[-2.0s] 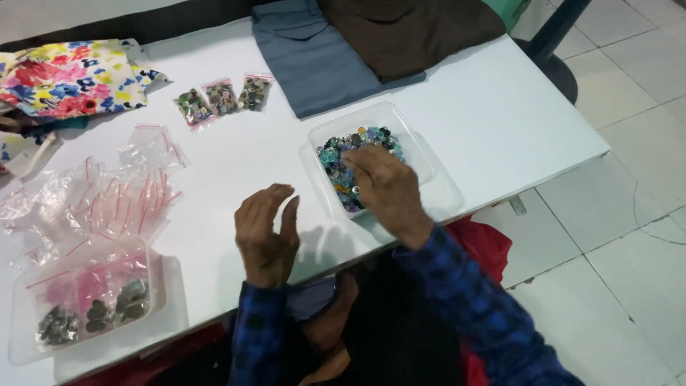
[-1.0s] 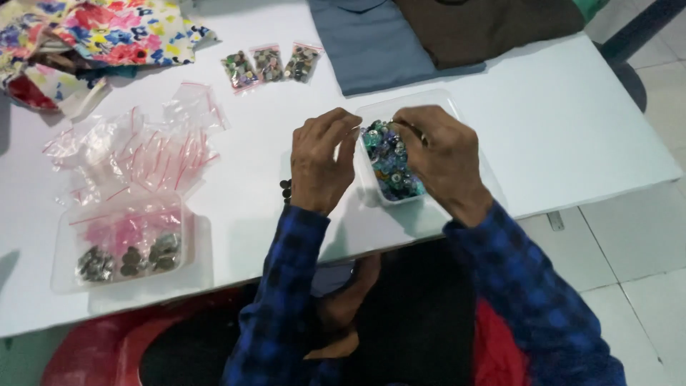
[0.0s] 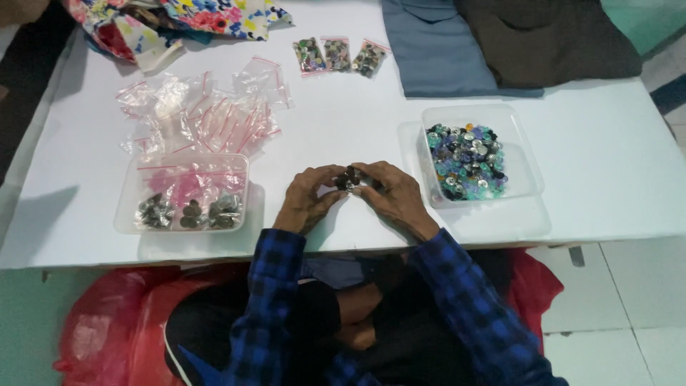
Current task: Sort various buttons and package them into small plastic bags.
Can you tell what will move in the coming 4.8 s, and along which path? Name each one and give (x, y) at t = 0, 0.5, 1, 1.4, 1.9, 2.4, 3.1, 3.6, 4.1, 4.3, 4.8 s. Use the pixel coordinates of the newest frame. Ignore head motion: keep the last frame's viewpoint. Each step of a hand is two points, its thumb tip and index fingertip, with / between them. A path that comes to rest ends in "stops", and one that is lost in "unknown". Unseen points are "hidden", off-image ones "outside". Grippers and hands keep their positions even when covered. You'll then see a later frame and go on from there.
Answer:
small clear zip bag: hidden hidden (231, 130) (245, 127) (300, 112) (330, 124) (334, 143) (346, 140) (343, 170) (332, 179) (316, 185)
left hand: (347, 194)/(346, 172) (305, 167)/(303, 157) (262, 177)/(225, 145) (281, 168)/(237, 147) (307, 152)/(262, 135) (329, 136)/(270, 111) (328, 147)/(331, 143) (342, 168)/(352, 148) (334, 180)/(338, 171) (320, 177)/(318, 177) (306, 181)/(305, 181)
right hand: (356, 185)/(355, 163) (346, 162)/(342, 150) (250, 147)/(238, 144) (265, 126)/(258, 129) (318, 123)/(316, 117) (358, 132)/(356, 130) (360, 157)/(349, 147) (365, 158)/(350, 158) (362, 180)/(354, 179) (354, 182)/(344, 178) (361, 177)/(346, 167)

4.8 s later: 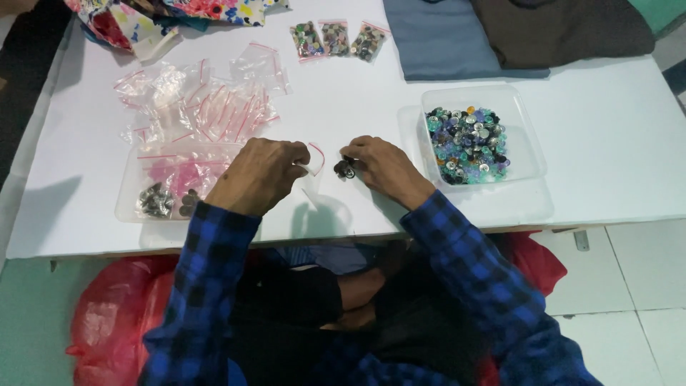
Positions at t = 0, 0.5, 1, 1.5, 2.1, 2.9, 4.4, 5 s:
small clear zip bag: (311, 172) (314, 165) (311, 162) (313, 162) (314, 160) (307, 160) (300, 162) (294, 160)
bunch of dark buttons: (344, 169) (344, 169) (344, 169) (344, 169) (344, 169) (344, 169) (297, 177) (293, 176)
left hand: (300, 168)/(300, 168) (305, 158)/(302, 158) (304, 157)/(306, 147) (307, 157)/(308, 141) (304, 153)/(305, 144) (295, 157)/(298, 130) (288, 156)/(292, 131) (283, 158)/(289, 129)
right hand: (357, 163)/(342, 154) (360, 163)/(352, 155) (364, 157)/(364, 143) (325, 149)/(314, 133) (352, 166)/(344, 157) (340, 151)/(337, 137) (334, 157)/(329, 145) (325, 188)/(320, 183)

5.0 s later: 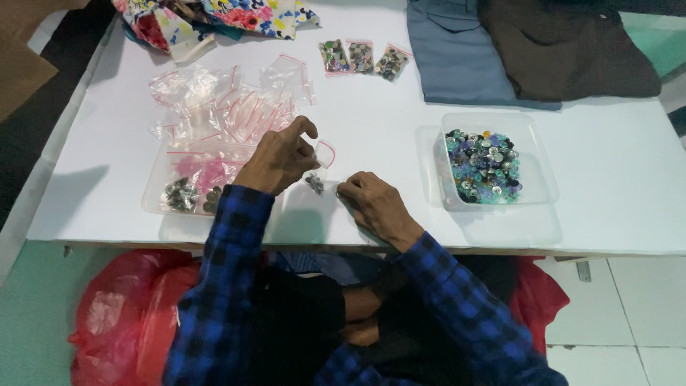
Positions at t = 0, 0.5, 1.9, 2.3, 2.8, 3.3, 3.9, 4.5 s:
small clear zip bag: (319, 168) (320, 170) (349, 155) (350, 152) (347, 152) (349, 154) (328, 164) (176, 184)
bunch of dark buttons: (315, 183) (314, 186) (344, 170) (341, 159) (341, 156) (348, 156) (316, 173) (146, 192)
left hand: (309, 165)/(317, 138) (314, 169)/(321, 141) (363, 176)/(341, 144) (342, 161)/(308, 124) (348, 166)/(321, 135) (346, 162)/(324, 141) (317, 181)/(306, 173) (173, 198)/(117, 189)
right hand: (345, 198)/(340, 192) (340, 156)/(334, 148) (370, 141)/(372, 129) (373, 139)/(379, 131) (369, 144)/(375, 133) (369, 146)/(372, 137) (338, 149)/(342, 144) (179, 161)/(186, 145)

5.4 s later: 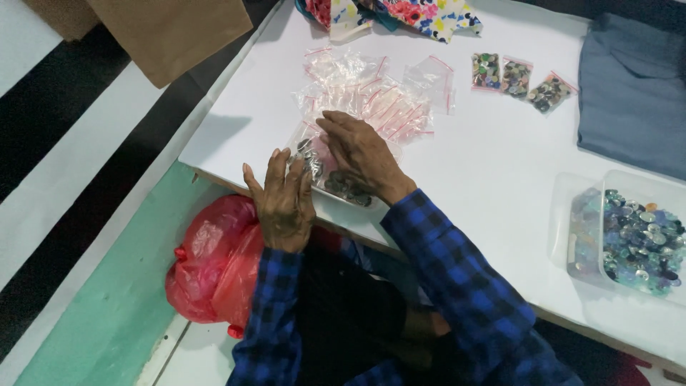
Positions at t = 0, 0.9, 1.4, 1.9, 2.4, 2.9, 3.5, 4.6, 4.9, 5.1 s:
left hand: (310, 171)/(302, 161) (335, 185)/(324, 162) (526, 223)/(538, 214) (639, 226)/(654, 233) (631, 211)/(639, 211) (636, 202)/(651, 196) (633, 201)/(679, 179) (619, 204)/(671, 178) (652, 221)/(683, 191) (644, 227)/(670, 214)
right hand: (325, 139)/(317, 126) (339, 135)/(342, 124) (553, 195)/(552, 178) outside outside (664, 247)/(653, 247) outside/(684, 206) (645, 235)/(637, 225) (683, 229)/(682, 212) (680, 229)/(672, 203)

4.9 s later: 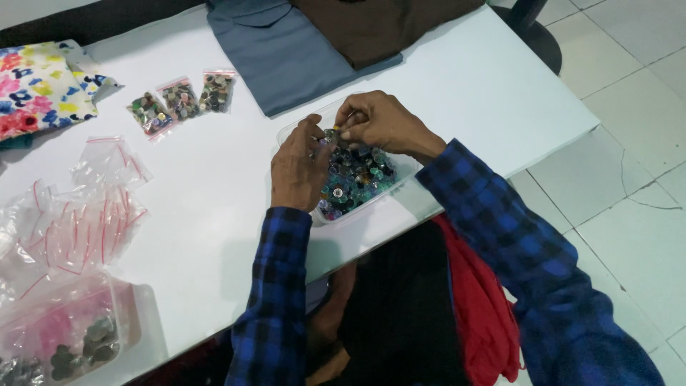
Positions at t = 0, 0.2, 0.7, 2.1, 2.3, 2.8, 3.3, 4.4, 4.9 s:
dark round button: hidden hidden hidden (318, 141) (262, 165) (217, 234) stops
dark round button: hidden hidden hidden (327, 138) (286, 150) (227, 228) stops
left hand: (329, 147)/(319, 116) (335, 151)/(335, 132) (335, 143)/(336, 139) (328, 146)/(322, 137) (269, 169)/(260, 157) (223, 237)/(215, 233) (222, 237)/(211, 228) (297, 181)/(297, 173) (310, 163)/(326, 149)
right hand: (343, 141)/(335, 128) (343, 142)/(325, 127) (355, 137)/(340, 124) (333, 137)/(321, 130) (293, 151)/(278, 143) (228, 229)/(220, 224) (227, 231)/(221, 225) (351, 169)/(346, 157) (364, 173)/(356, 170)

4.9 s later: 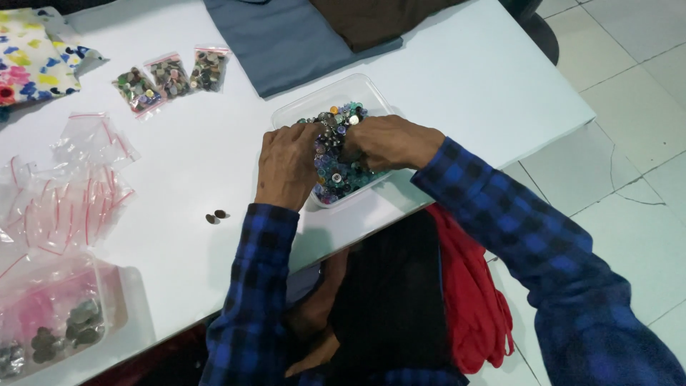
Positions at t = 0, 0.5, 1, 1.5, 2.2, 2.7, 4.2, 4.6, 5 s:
left hand: (307, 146)/(324, 131) (295, 147)/(317, 123) (303, 144)/(310, 126) (299, 125)/(307, 107) (291, 129)/(302, 103) (331, 134)/(326, 114) (326, 125)/(327, 111) (325, 130)/(329, 124) (323, 127)/(326, 126)
right hand: (362, 158)/(354, 154) (339, 149)/(332, 148) (342, 145)/(336, 145) (358, 134)/(349, 135) (332, 141)/(338, 143) (335, 123)/(330, 125) (334, 112)/(328, 111) (335, 120)/(327, 123) (353, 135)/(345, 123)

